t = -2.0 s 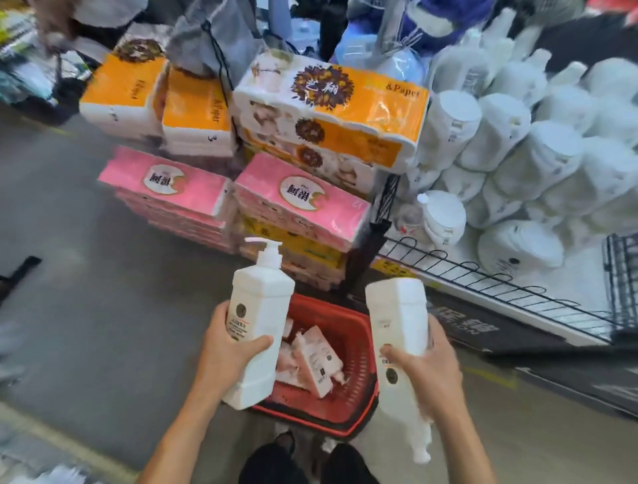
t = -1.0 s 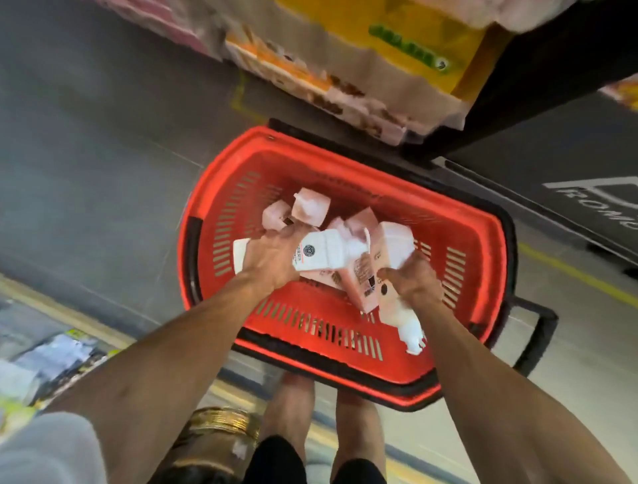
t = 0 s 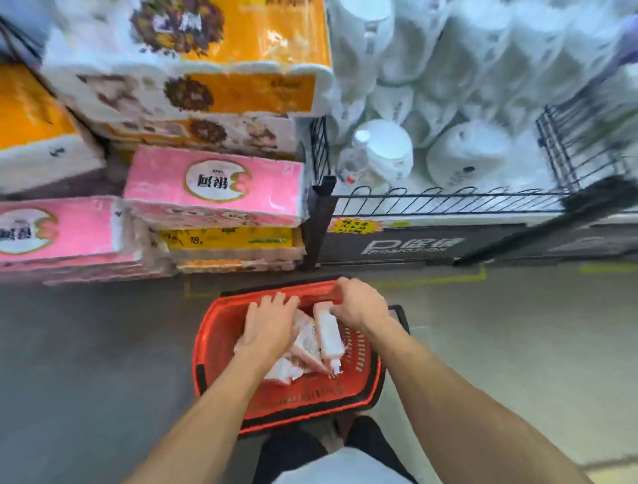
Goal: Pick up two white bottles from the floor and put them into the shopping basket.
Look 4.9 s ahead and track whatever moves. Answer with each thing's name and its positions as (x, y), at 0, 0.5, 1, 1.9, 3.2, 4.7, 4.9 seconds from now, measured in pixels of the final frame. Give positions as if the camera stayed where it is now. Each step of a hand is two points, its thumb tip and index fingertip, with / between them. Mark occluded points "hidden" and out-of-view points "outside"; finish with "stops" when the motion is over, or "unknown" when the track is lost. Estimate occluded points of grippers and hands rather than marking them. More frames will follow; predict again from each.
left hand: (296, 322)/(296, 299) (444, 325)/(450, 303) outside outside outside outside outside
right hand: (331, 306)/(339, 293) (558, 374)/(559, 349) outside outside outside outside outside

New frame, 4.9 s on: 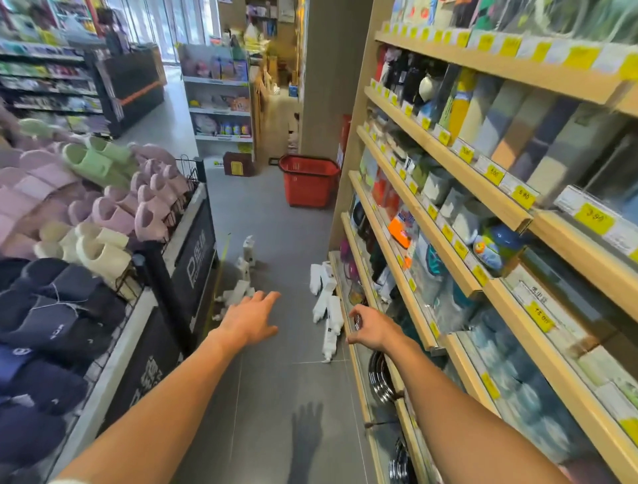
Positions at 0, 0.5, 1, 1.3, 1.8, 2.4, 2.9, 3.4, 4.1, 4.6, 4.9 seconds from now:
white pump bottle: (330, 342) (330, 342) (330, 342) (330, 342) (330, 342) (330, 342) (330, 342) (330, 342) (331, 337) (317, 325) (300, 289)
white pump bottle: (335, 313) (335, 313) (335, 313) (335, 313) (335, 313) (335, 313) (335, 313) (335, 313) (333, 308) (334, 303) (330, 281)
left hand: (277, 327)/(278, 291) (290, 280)/(288, 253) (281, 256)/(278, 236) (285, 242)/(286, 226) (299, 228)/(300, 217) (306, 212)/(305, 202) (307, 274)/(306, 267) (310, 324)/(308, 318) (333, 335)/(323, 328) (324, 320)/(314, 316) (309, 283)/(298, 280)
right hand: (344, 339)/(349, 316) (349, 285)/(349, 269) (333, 253)/(332, 242) (329, 240)/(329, 231) (332, 236)/(336, 231) (333, 230)/(334, 227) (325, 282)/(329, 281) (329, 313)/(337, 308) (329, 310)/(337, 301) (329, 304)/(339, 295) (323, 280)/(336, 272)

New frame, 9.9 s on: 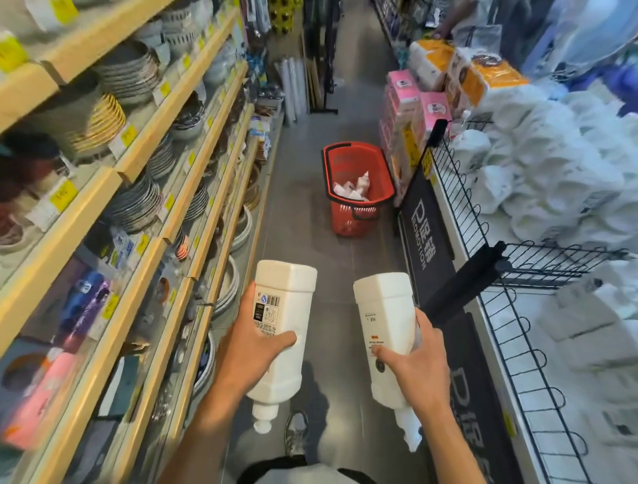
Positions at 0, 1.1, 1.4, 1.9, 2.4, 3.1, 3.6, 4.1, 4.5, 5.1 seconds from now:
white pump bottle: (278, 332) (296, 221) (296, 203) (302, 162) (319, 133) (322, 109) (330, 109) (334, 107) (338, 133) (343, 171)
white pump bottle: (389, 341) (383, 239) (375, 222) (371, 192) (381, 159) (381, 141) (386, 145) (382, 140) (375, 157) (366, 194)
left hand: (294, 338)/(267, 283) (317, 194)/(290, 166) (315, 172)/(293, 148) (317, 132)/(301, 109) (334, 110)/(326, 84) (334, 78)/(324, 67) (341, 79)/(334, 73) (350, 77)/(342, 70) (352, 101)/(345, 98) (355, 147)/(345, 142)
right hand: (373, 348)/(405, 313) (377, 207)/(399, 186) (365, 185)/(386, 167) (359, 151)/(382, 135) (375, 117)/(396, 103) (369, 97)/(388, 87) (375, 98)/(392, 93) (378, 92)/(392, 92) (372, 109)/(386, 107) (361, 156)/(373, 160)

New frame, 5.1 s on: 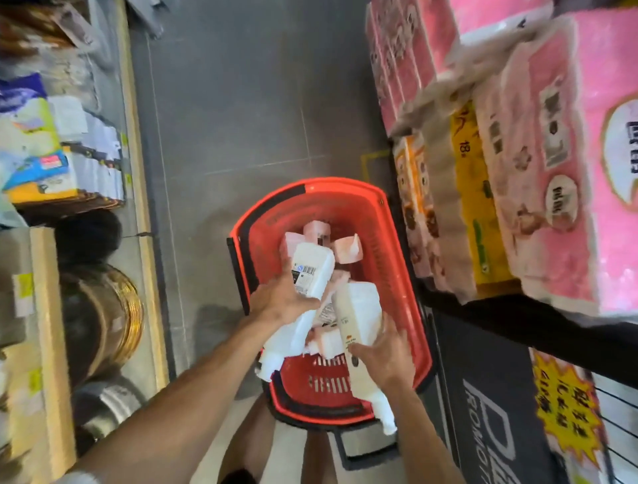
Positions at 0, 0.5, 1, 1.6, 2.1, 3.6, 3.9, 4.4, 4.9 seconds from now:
white pump bottle: (299, 299) (304, 267) (312, 261) (312, 261) (312, 261) hidden hidden hidden hidden
white pump bottle: (363, 339) (358, 297) (359, 275) (359, 275) (359, 275) hidden hidden hidden hidden
left hand: (321, 301)/(288, 251) (317, 263)/(303, 238) (330, 261)/(327, 231) (358, 365)/(370, 263) unknown
right hand: (345, 347)/(378, 314) (356, 310)/(371, 282) (374, 292)/(384, 264) (434, 394)/(460, 325) unknown

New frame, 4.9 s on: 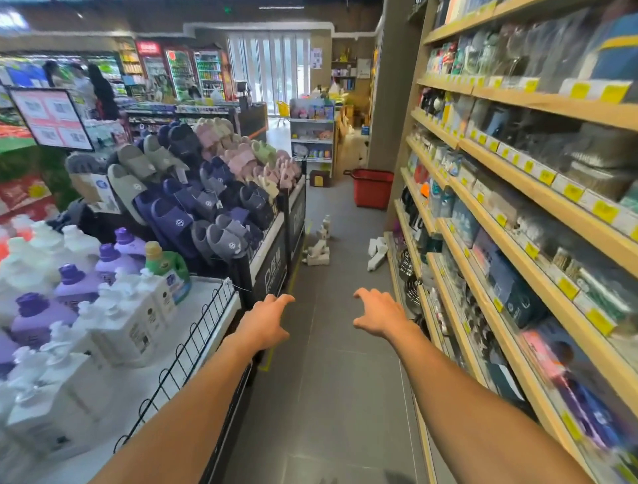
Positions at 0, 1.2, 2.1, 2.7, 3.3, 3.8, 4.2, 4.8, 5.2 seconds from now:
left hand: (286, 335)/(292, 297) (300, 250)/(305, 227) (298, 207)/(300, 196) (310, 187)/(313, 180) (316, 174)/(319, 169) (324, 167)/(325, 163) (325, 165)/(325, 161) (322, 161)/(322, 158) (325, 165)/(325, 163)
right hand: (354, 321)/(356, 294) (345, 245)/(350, 230) (335, 207)/(337, 201) (346, 189)/(347, 183) (349, 180)/(351, 177) (347, 171)/(349, 168) (350, 167)/(352, 165) (343, 167)/(343, 166) (342, 170)/(342, 169)

